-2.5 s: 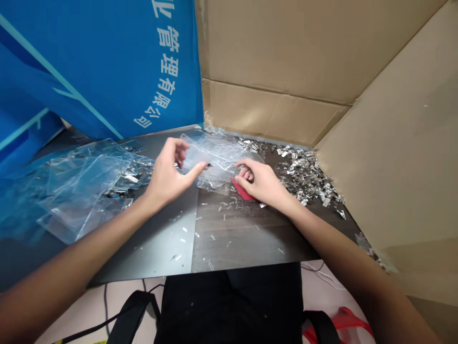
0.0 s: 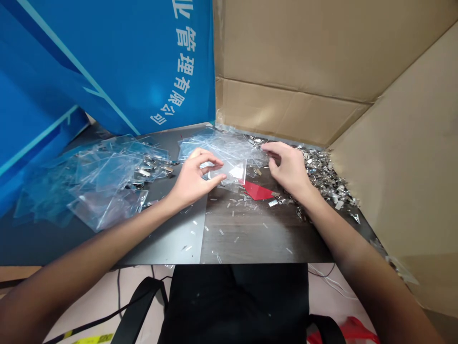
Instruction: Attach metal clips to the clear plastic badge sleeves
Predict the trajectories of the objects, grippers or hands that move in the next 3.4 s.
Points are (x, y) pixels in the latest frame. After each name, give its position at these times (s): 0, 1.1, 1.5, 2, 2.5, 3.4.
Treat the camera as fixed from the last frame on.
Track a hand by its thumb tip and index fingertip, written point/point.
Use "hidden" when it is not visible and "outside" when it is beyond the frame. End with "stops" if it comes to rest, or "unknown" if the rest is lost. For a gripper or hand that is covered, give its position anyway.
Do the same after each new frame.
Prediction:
clear plastic badge sleeve: (230, 172) (229, 185) (228, 185) (228, 182) (227, 180) (221, 172)
small metal clip: (263, 147) (235, 182) (235, 186) (236, 184) (236, 179) (237, 178)
left hand: (226, 175)/(222, 168) (241, 185)/(230, 188) (237, 186)/(231, 182) (236, 182)/(224, 169) (236, 179)/(224, 165) (235, 178)/(217, 165)
right hand: (273, 159)/(256, 151) (232, 189)/(238, 191) (233, 192)/(237, 193) (238, 189)/(239, 190) (238, 183)/(232, 181) (235, 183)/(236, 176)

